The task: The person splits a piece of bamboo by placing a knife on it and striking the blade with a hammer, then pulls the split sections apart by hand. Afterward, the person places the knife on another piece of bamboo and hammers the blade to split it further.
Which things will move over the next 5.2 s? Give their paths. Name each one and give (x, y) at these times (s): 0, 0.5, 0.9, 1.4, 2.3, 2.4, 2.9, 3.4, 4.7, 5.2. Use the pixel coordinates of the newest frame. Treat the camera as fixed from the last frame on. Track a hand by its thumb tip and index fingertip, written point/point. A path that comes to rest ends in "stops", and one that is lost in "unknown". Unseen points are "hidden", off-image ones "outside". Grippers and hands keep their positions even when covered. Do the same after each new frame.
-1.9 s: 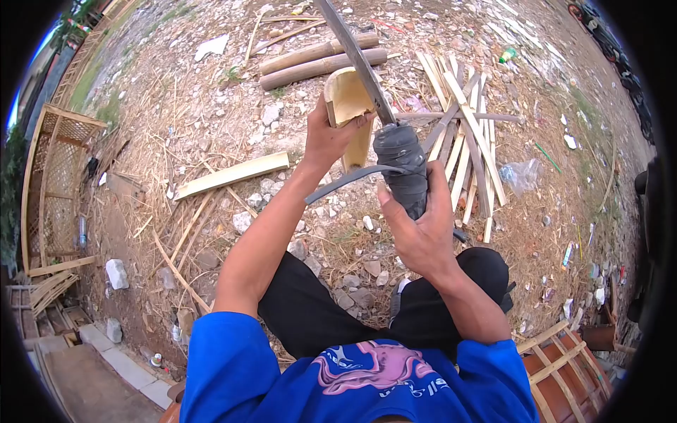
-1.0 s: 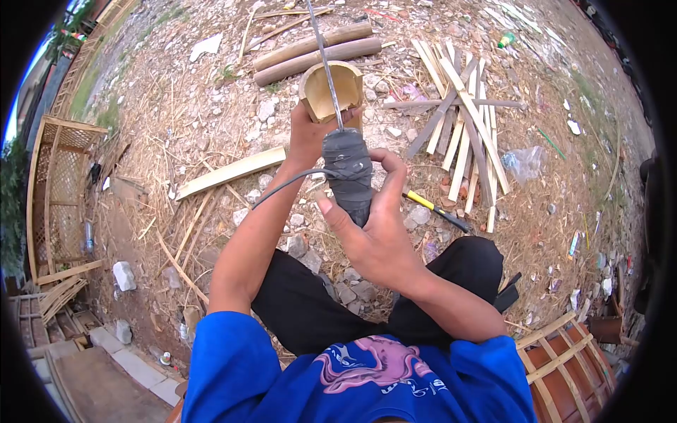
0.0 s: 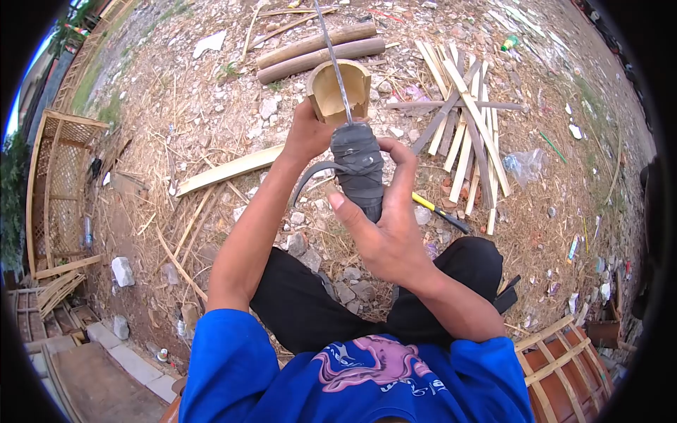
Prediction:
long knife with black wrapped handle: (351, 129) (342, 130) (340, 126) (322, 132) (331, 127) (342, 127) (343, 128) (342, 134) (334, 132) (327, 130)
half-round bamboo section: (341, 97) (357, 102) (362, 107) (353, 132) (290, 135) (306, 134) (318, 112) (320, 112) (313, 108) (313, 108)
claw hammer with yellow and black handle: (432, 207) (432, 207) (432, 207) (427, 204) (451, 65) (399, 29) (360, 35) (366, 38) (418, 58) (410, 41)
left hand: (360, 123)/(349, 99) (346, 163)/(340, 146) (344, 152)/(363, 149) (327, 154)/(344, 170) (348, 146)/(363, 165) (360, 148)/(371, 165) (359, 153)/(369, 167) (357, 158)/(373, 175) (354, 152)/(361, 168) (346, 146)/(359, 169)
right hand: (334, 198)/(374, 140) (328, 197)/(365, 145) (350, 230)/(370, 146) (440, 222)/(440, 199) (408, 112)/(430, 90) (349, 91)/(373, 52) (320, 92)/(352, 74) (326, 88)/(351, 71) (440, 83)/(439, 76) (434, 66)/(431, 51)

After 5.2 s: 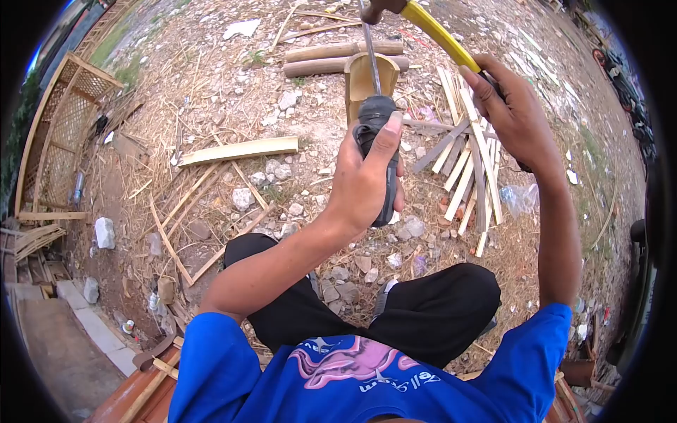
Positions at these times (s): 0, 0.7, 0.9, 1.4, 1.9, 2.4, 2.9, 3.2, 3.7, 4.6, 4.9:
claw hammer with yellow and black handle: (455, 51) (440, 54) (493, 13) (456, 37) (447, 60) (473, 23) (475, 36) outside (476, 33) (446, 59) outside
left hand: (394, 115)/(394, 143) (385, 111)/(389, 142) (386, 112)/(390, 143) (382, 105)/(388, 138) (387, 107)/(392, 139) (396, 112)/(393, 137) (393, 109)/(390, 134) (394, 110)/(390, 136) (395, 101)/(393, 128) stops
right hand: (468, 73)/(465, 65) (452, 77)/(455, 67) (499, 37)/(484, 27) (463, 63)/(462, 60) (457, 82)/(462, 72) (480, 46)/(475, 45) (472, 64)/(473, 65) (523, 20)/(500, 16) (481, 62)/(480, 54) (457, 80)/(461, 71) (516, 24)/(501, 15)

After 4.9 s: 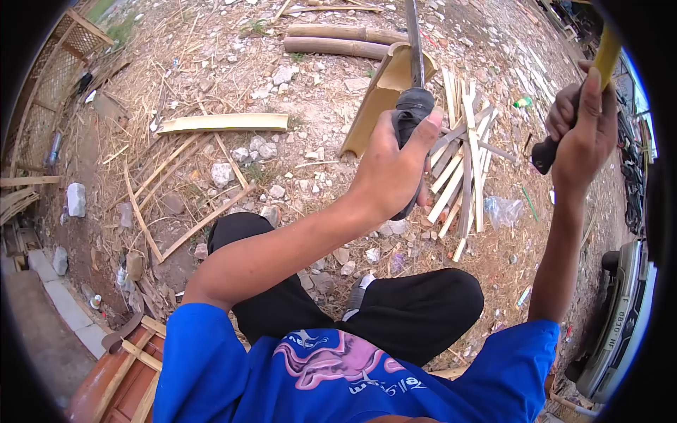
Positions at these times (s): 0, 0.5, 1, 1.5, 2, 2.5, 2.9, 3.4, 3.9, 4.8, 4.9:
half-round bamboo section: (386, 90) (383, 90) (383, 87) (385, 91) (380, 93) (376, 92) (376, 94) stops
claw hammer with yellow and black handle: (606, 58) (489, 74) (514, 68) hidden (481, 80) (495, 70) (502, 58) (543, 55) hidden (476, 88) (497, 70)
right hand: (576, 76)/(559, 58) (498, 99)/(497, 93) (519, 98)/(512, 92) (603, 73)/(581, 49) (486, 105)/(488, 101) (498, 94)/(497, 91) (506, 89)/(498, 91) (537, 81)/(524, 89) (625, 88)/(597, 73) (483, 106)/(487, 120) (495, 94)/(493, 107)

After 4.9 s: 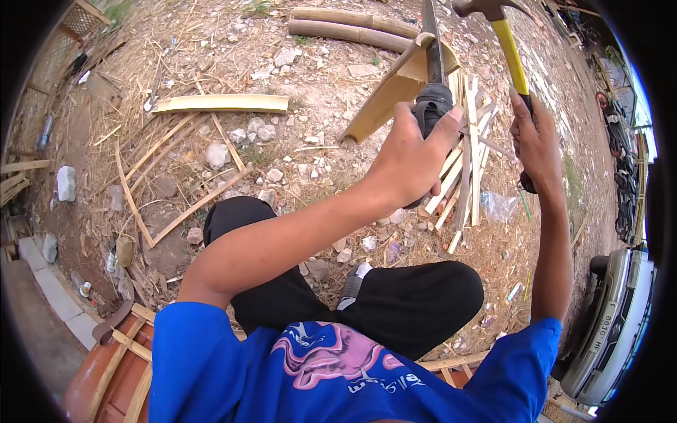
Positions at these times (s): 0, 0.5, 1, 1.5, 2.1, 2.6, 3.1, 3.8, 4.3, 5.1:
long knife with black wrapped handle: (436, 90) (437, 95) (440, 96) (436, 95) (435, 98) (434, 102) (437, 108) (432, 106) (434, 117) (430, 112)
half-round bamboo section: (399, 85) (403, 84) (409, 85) (407, 83) (416, 81) (419, 83) (423, 87) (423, 84) (432, 90) (429, 83)
claw hammer with yellow and black handle: (516, 72) (588, 47) (540, 60) (492, 74) (542, 61) (547, 69) (509, 76) (575, 79) (523, 78) (582, 84)
left hand: (458, 113)/(428, 129) (463, 118)/(429, 135) (462, 119)/(429, 133) (460, 119)/(429, 134) (458, 121)/(425, 129) (454, 125)/(426, 135) (455, 132)/(430, 141) (449, 129)/(424, 137) (448, 139)/(425, 143) (444, 136)/(421, 139)
right hand: (513, 95)/(508, 107) (579, 67)/(561, 68) (529, 78)/(526, 100) (504, 86)/(499, 93) (537, 77)/(528, 93) (535, 81)/(529, 100) (503, 91)/(503, 110) (577, 64)/(566, 85) (508, 87)/(504, 104) (557, 83)/(540, 89)

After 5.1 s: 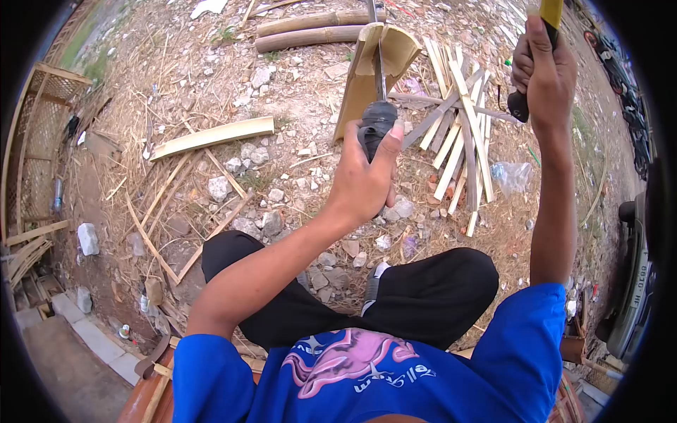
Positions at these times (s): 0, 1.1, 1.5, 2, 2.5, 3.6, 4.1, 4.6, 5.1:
long knife with black wrapped handle: (381, 106) (377, 106) (378, 109) (373, 113) (372, 109) (370, 136) (381, 146) (381, 138) (381, 90)
half-round bamboo section: (370, 74) (370, 76) (368, 79) (364, 76) (361, 69) (367, 85) (389, 93) (378, 110) (377, 90)
claw hammer with yellow and black handle: (550, 15) (466, 36) (493, 15) (464, 42) (489, 15) (422, 193) (414, 203) stops
left hand: (400, 128)/(383, 136) (396, 128)/(379, 137) (398, 130)/(382, 138) (389, 133)/(377, 138) (388, 129)/(377, 134) (382, 163)/(374, 158) (398, 180)/(377, 160) (383, 119)/(380, 79) (364, 135)/(395, 104)
right hand: (520, 24)/(504, 38) (467, 58)/(467, 67) (491, 30)/(483, 49) (462, 63)/(470, 77) (474, 31)/(470, 45) (425, 208)/(431, 207) (403, 67)/(394, 46) (380, 105)/(385, 92) (395, 125)/(394, 103)

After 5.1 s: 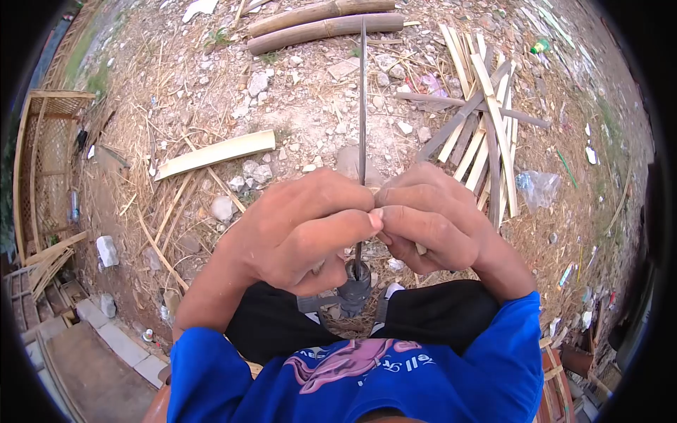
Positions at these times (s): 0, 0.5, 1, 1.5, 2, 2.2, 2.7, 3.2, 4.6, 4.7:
long knife with black wrapped handle: (362, 174) (360, 169) (363, 146) (360, 217) (381, 258) (364, 251) (374, 176) (408, 209) (400, 199) (402, 194)
half-round bamboo section: (357, 174) (351, 173) (345, 149) (372, 194) (406, 228) (385, 226) (400, 210) (417, 196) (419, 196) (423, 192)
left hand: (340, 237)/(376, 219) (348, 263)/(340, 256) (325, 231)/(332, 230) (341, 204)/(368, 141) (412, 243)/(429, 213) (395, 203)/(405, 179) (407, 177)/(402, 151) (398, 204)/(417, 171) (387, 202)/(418, 161) (392, 203)/(424, 168)
right hand: (383, 222)/(375, 213) (381, 257)/(367, 244) (377, 226)/(365, 213) (370, 179)/(376, 158) (426, 246)/(437, 153) (433, 221)/(442, 188) (355, 233)/(373, 219) (404, 265)/(412, 257) (398, 246)/(407, 240) (397, 237)/(406, 232)

